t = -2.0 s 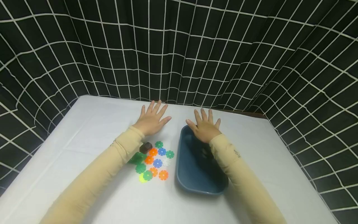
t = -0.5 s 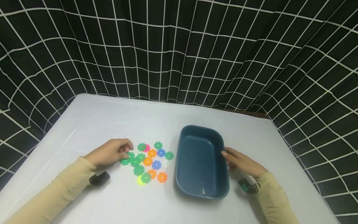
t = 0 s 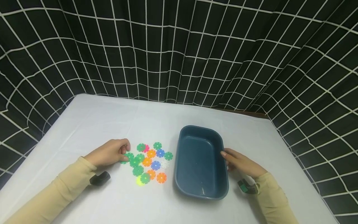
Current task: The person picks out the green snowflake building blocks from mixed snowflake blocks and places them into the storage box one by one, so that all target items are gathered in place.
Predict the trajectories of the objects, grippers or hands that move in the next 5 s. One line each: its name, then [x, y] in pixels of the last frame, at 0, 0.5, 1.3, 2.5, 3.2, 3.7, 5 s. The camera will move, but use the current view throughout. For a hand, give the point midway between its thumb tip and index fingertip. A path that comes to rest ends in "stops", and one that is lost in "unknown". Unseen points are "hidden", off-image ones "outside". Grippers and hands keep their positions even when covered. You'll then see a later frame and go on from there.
green snowflake block: [124, 161] [139, 137] [201, 158] [208, 182] stops
green snowflake block: [157, 146] [157, 146] [157, 146] [157, 146] [157, 146] [157, 146] [173, 129]
left hand: [132, 156] [143, 138] [207, 160] [216, 183] [208, 154] [161, 135] [178, 129]

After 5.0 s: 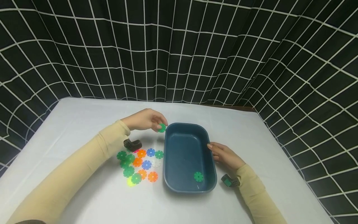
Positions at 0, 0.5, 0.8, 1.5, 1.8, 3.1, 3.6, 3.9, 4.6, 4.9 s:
green snowflake block: [162, 128] [195, 141] [197, 151] [199, 163] [198, 167] stops
green snowflake block: [131, 148] [131, 148] [131, 148] [131, 148] [131, 148] [131, 147] [136, 137] [161, 122] [197, 143] [196, 152]
left hand: [167, 127] [200, 141] [203, 152] [205, 163] [205, 165] [137, 149] [140, 137] [167, 124] [202, 144] [202, 154]

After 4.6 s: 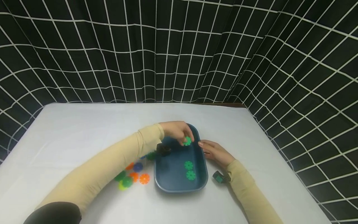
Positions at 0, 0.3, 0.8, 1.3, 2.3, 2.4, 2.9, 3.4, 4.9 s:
green snowflake block: [187, 141] [187, 151] [188, 156] stops
green snowflake block: hidden hidden hidden hidden [151, 155] [152, 155] [144, 136] [168, 114] [187, 152]
left hand: [193, 142] [193, 152] [195, 156] [195, 146] [157, 157] [157, 157] [147, 136] [172, 111] [194, 148]

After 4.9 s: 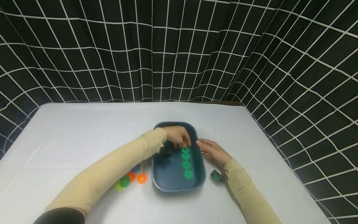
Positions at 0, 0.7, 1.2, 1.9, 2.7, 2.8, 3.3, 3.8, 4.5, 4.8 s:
green snowflake block: hidden hidden hidden hidden [109, 158] [109, 158] [110, 144] [135, 116] [182, 130] [182, 135]
left hand: [192, 147] [192, 149] [190, 147] [173, 130] [115, 159] [114, 159] [116, 145] [138, 114] [187, 130] [188, 136]

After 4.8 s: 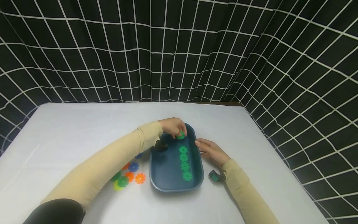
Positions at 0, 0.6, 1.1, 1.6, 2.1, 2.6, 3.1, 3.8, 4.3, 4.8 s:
green snowflake block: [181, 135] [183, 141] stops
green snowflake block: hidden hidden hidden hidden hidden [112, 165] [107, 164] [126, 143] [168, 140] [178, 166]
left hand: [187, 136] [190, 142] [190, 138] [158, 138] [120, 165] [119, 167] [115, 166] [132, 139] [174, 138] [186, 164]

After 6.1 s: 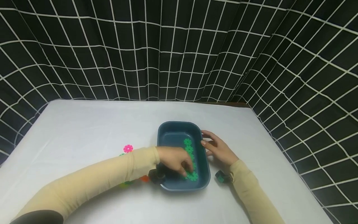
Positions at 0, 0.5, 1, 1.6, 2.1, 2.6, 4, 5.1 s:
green snowflake block: [123, 158] [123, 158] [123, 158] [124, 156] [142, 133] [176, 128] [183, 164] [182, 163]
left hand: [193, 175] [174, 152] [132, 150] [130, 157] [148, 134] [182, 129] [188, 163] [164, 150]
right hand: [205, 136] [198, 133] stops

